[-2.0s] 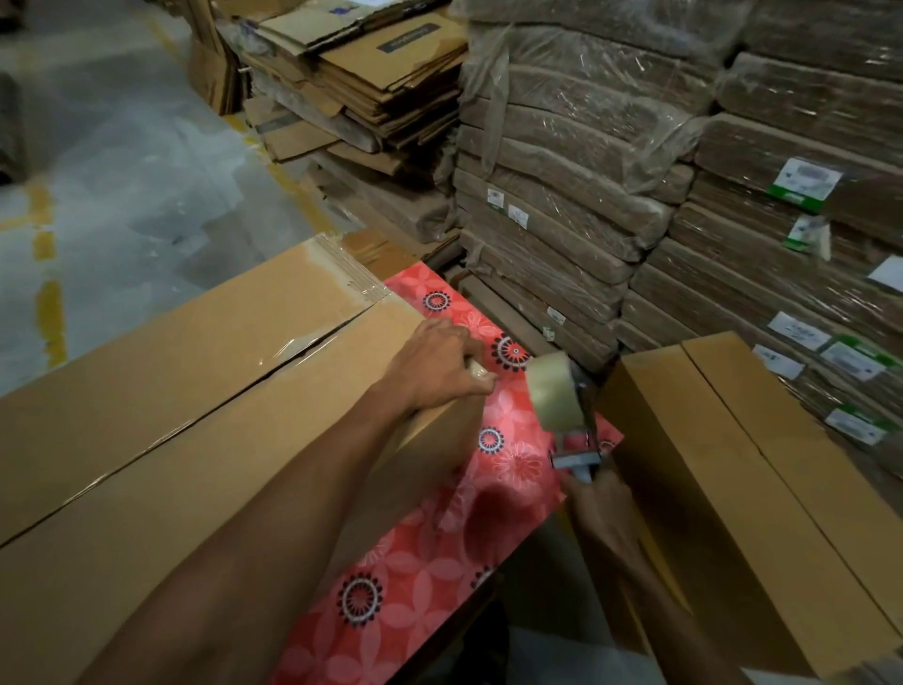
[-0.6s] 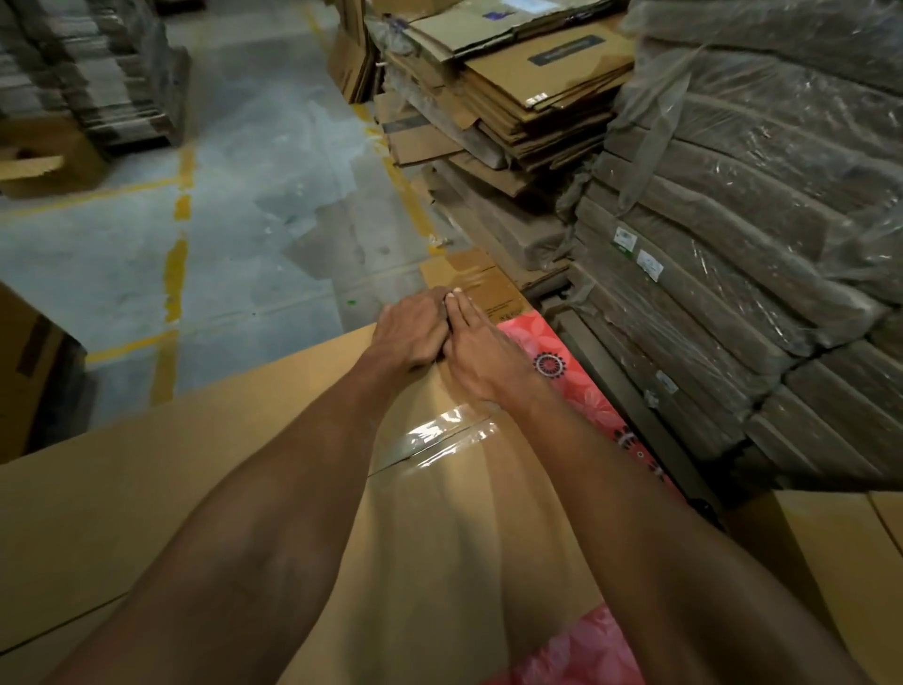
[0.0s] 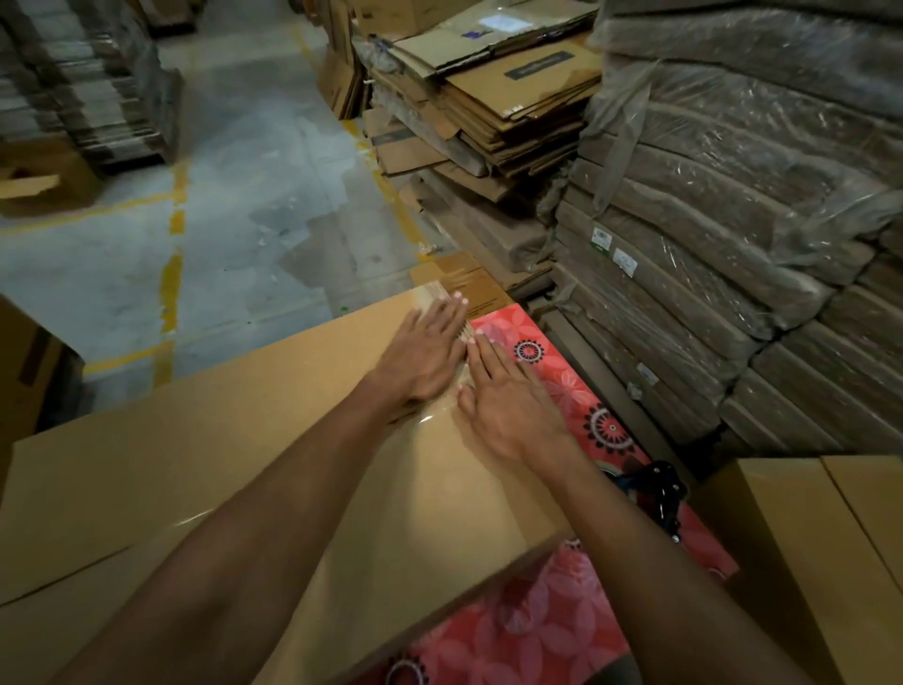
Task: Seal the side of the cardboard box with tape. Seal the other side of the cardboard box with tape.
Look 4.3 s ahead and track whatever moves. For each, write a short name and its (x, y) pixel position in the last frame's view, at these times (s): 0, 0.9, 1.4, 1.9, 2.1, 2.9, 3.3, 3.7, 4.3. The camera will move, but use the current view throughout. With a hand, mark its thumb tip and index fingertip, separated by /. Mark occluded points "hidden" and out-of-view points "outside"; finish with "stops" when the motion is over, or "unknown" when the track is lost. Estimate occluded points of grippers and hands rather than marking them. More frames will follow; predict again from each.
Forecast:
cardboard box with clear tape: (296, 487) (289, 484) (343, 474) (319, 431) (303, 414) (366, 416) (281, 474) (273, 528) (292, 526)
left hand: (467, 338)/(464, 299) (517, 405)/(510, 357) (192, 447)/(162, 397) (76, 481)/(45, 442) (74, 528)/(30, 490) (269, 540)/(269, 467) (258, 608)/(227, 583) (373, 624)/(343, 609) (545, 620)/(531, 486)
right hand: (463, 383)/(474, 338) (549, 523)/(570, 465) outside/(441, 641) (309, 545)/(400, 461) (371, 447)/(385, 447) outside/(223, 667) outside outside/(503, 615) (643, 591)/(671, 568)

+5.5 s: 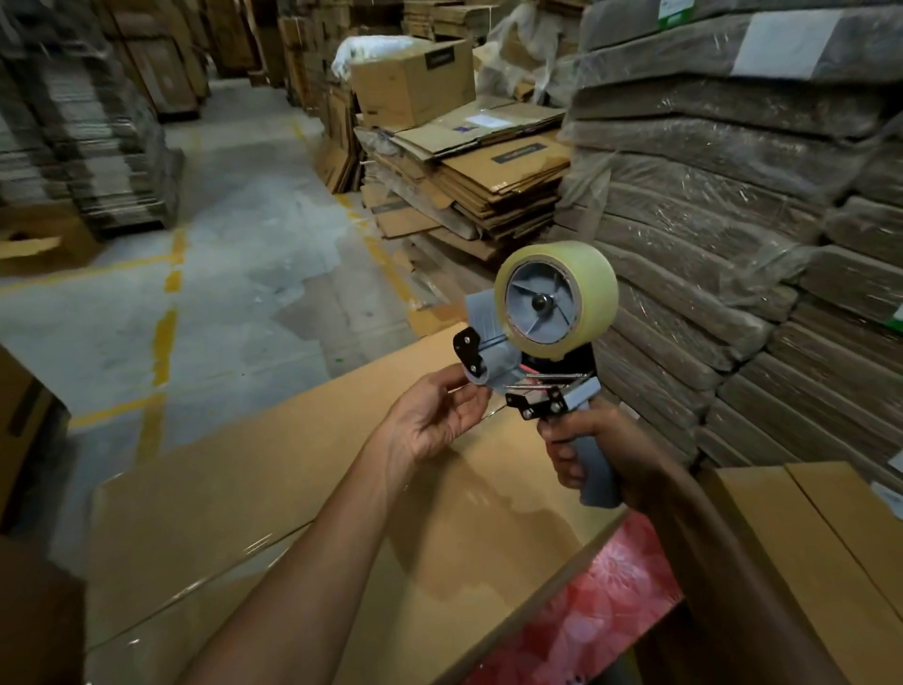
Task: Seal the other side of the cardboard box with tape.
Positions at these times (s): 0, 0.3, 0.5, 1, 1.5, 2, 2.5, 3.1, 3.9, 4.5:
cardboard box with clear tape: (353, 523) (353, 523) (353, 523) (353, 523) (353, 523) (398, 508) (396, 504) (378, 522) (353, 521) (347, 535)
handheld tape dispenser: (547, 360) (547, 364) (559, 364) (559, 344) (529, 327) (518, 328) (516, 325) (570, 372) (604, 394) (650, 433)
left hand: (483, 378)/(487, 379) (466, 369)/(485, 389) (488, 386)/(494, 383) (465, 310)/(467, 317) (458, 309)/(459, 315) (454, 328)/(448, 335) (462, 322)/(462, 340) (474, 323)/(464, 342) (497, 350)/(470, 321) (551, 391)/(514, 352)
right hand: (543, 439)/(553, 436) (540, 444)/(543, 431) (551, 437)/(553, 429) (562, 407)/(546, 409) (535, 383)/(539, 397) (529, 384)/(530, 394) (524, 386)/(531, 390) (590, 443)/(599, 447) (624, 474)/(631, 480) (652, 506)/(668, 514)

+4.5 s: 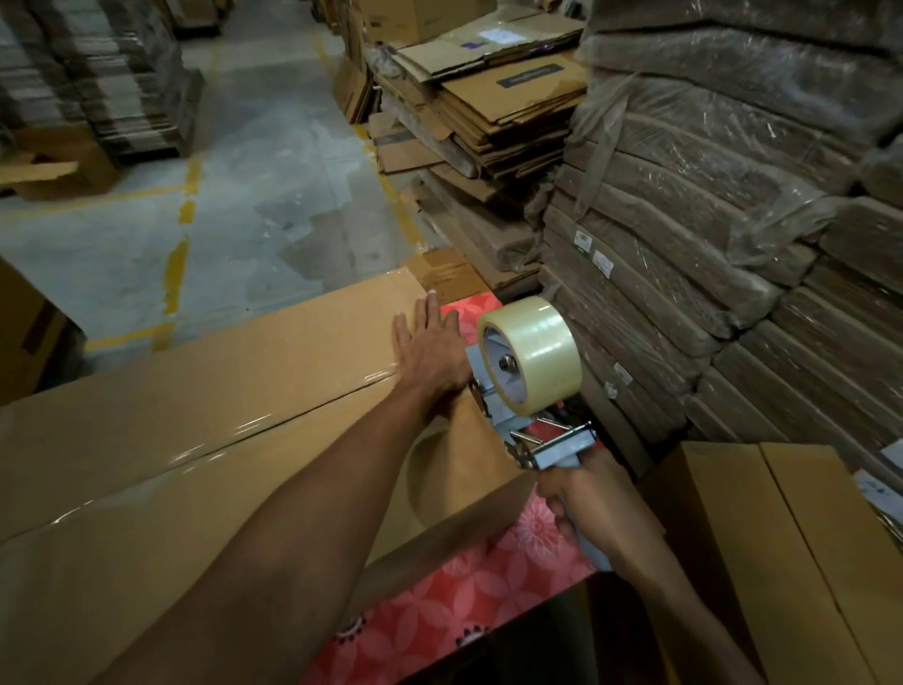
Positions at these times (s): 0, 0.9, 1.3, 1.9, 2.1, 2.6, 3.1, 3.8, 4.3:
cardboard box with clear tape: (275, 473) (265, 480) (265, 476) (263, 469) (271, 469) (289, 459) (277, 456) (292, 462) (279, 451)
handheld tape dispenser: (533, 403) (587, 447) (622, 507) (609, 522) (622, 565) (570, 450) (596, 452) stops
left hand: (481, 347)/(450, 302) (519, 404)/(515, 407) (538, 407)/(525, 415) (541, 444)/(527, 445) (547, 473)/(531, 447) (563, 480)/(538, 439) (449, 320)/(436, 300) (402, 272)/(408, 265) (419, 311)/(424, 280)
right hand: (541, 480)/(548, 490) (601, 584)/(613, 591) outside/(639, 665) (585, 654)/(597, 656) (582, 672)/(584, 675) (573, 524)/(584, 511) (525, 353)/(521, 351) (397, 303)/(409, 269) (421, 335)/(429, 298)

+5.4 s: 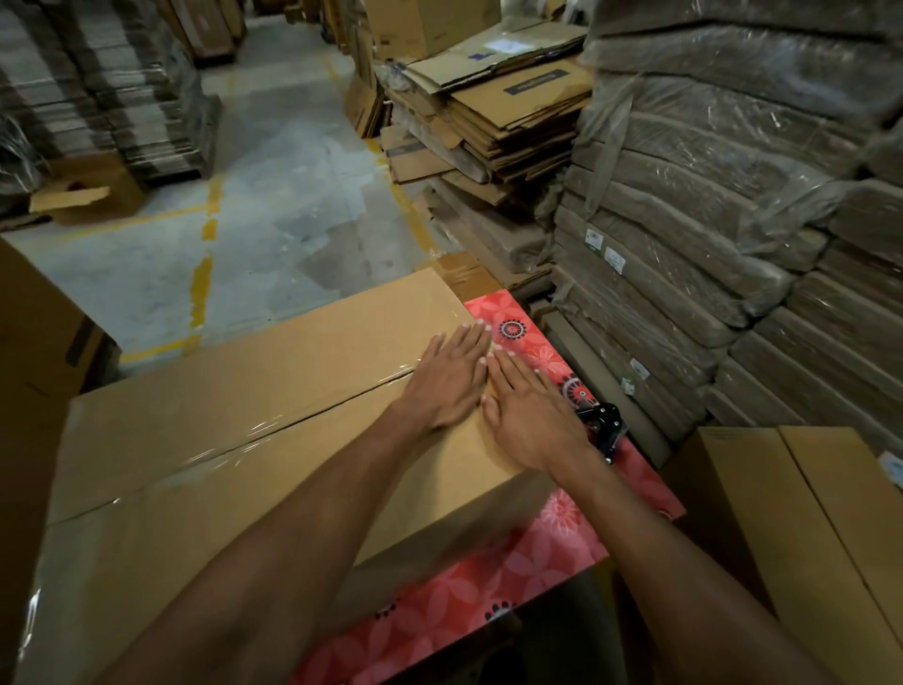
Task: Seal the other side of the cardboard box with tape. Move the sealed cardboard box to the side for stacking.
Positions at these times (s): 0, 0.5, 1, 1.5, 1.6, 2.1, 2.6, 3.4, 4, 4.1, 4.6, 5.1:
cardboard box with clear tape: (289, 466) (283, 472) (292, 473) (292, 470) (306, 472) (316, 461) (316, 471) (290, 485) (170, 493) (89, 503) outside outside
left hand: (484, 359)/(485, 325) (483, 360)/(484, 326) (450, 410)/(443, 365) (357, 449)/(349, 397) (298, 459)/(297, 412) (166, 499)/(156, 451) (125, 514)/(55, 498) (90, 566)/(31, 565) (16, 587)/outside outside unknown
right hand: (485, 392)/(492, 350) (525, 451)/(539, 406) (513, 455)/(572, 438) (405, 449)/(419, 393) (302, 462)/(295, 419) (326, 438)/(337, 393) (452, 483)/(486, 436) (274, 654)/(389, 523) (288, 530)/(353, 476) (227, 530)/(272, 488) outside outside

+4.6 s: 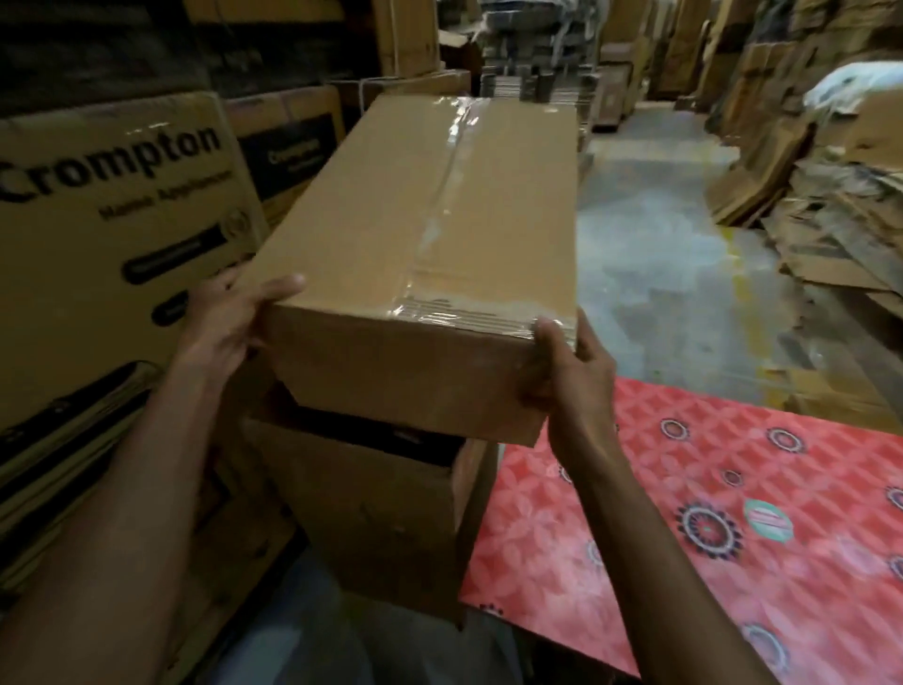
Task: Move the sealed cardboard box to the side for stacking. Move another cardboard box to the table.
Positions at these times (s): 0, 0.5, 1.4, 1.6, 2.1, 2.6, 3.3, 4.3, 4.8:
cardboard box with clear tape: (430, 268) (385, 331) (423, 338) stops
plain brown cardboard box: outside outside outside outside outside outside outside (818, 489) (759, 499)
left hand: (306, 274)/(281, 268) (251, 315)/(221, 314) outside outside unknown
right hand: (538, 321)/(547, 299) (443, 345)/(460, 321) outside outside unknown

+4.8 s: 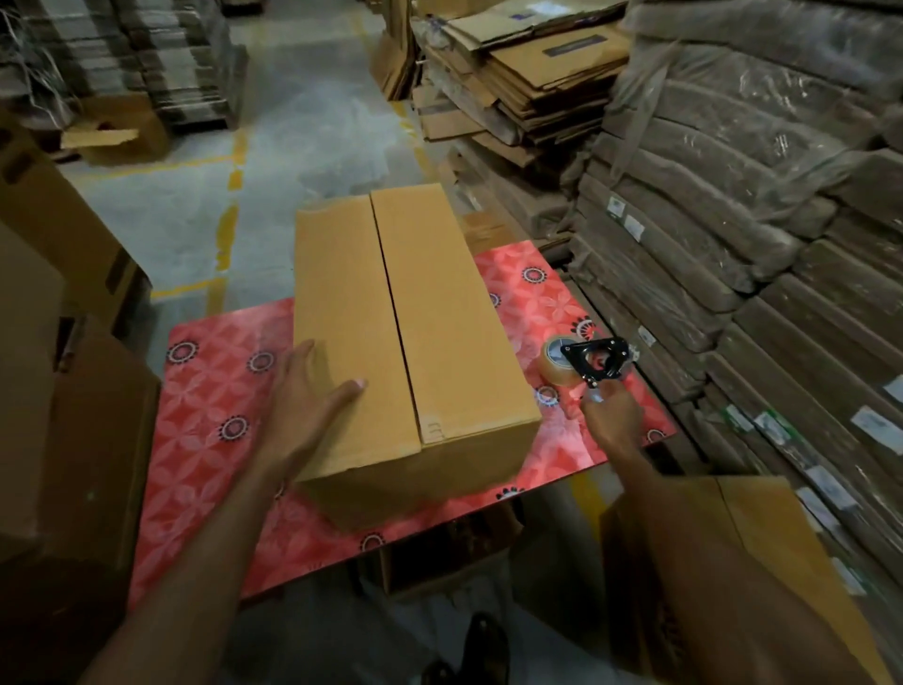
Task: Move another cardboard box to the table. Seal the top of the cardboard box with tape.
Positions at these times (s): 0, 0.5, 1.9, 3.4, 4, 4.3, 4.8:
handheld tape dispenser: (590, 363) (586, 363) (397, 210) (428, 230) (423, 234) (415, 231) (407, 225)
plain brown cardboard box: (402, 353) (408, 340) (544, 409) (544, 409) (544, 409) (468, 330) (483, 344)
left hand: (361, 376)/(312, 337) (374, 361)/(321, 321) (339, 222)/(357, 229) (353, 196)/(353, 202) (368, 209)/(360, 221) (362, 209)/(365, 215) (367, 228)/(368, 234)
right hand: (586, 400)/(593, 394) (577, 411)/(593, 410) (384, 255)/(390, 263) (406, 256)/(415, 267) stops

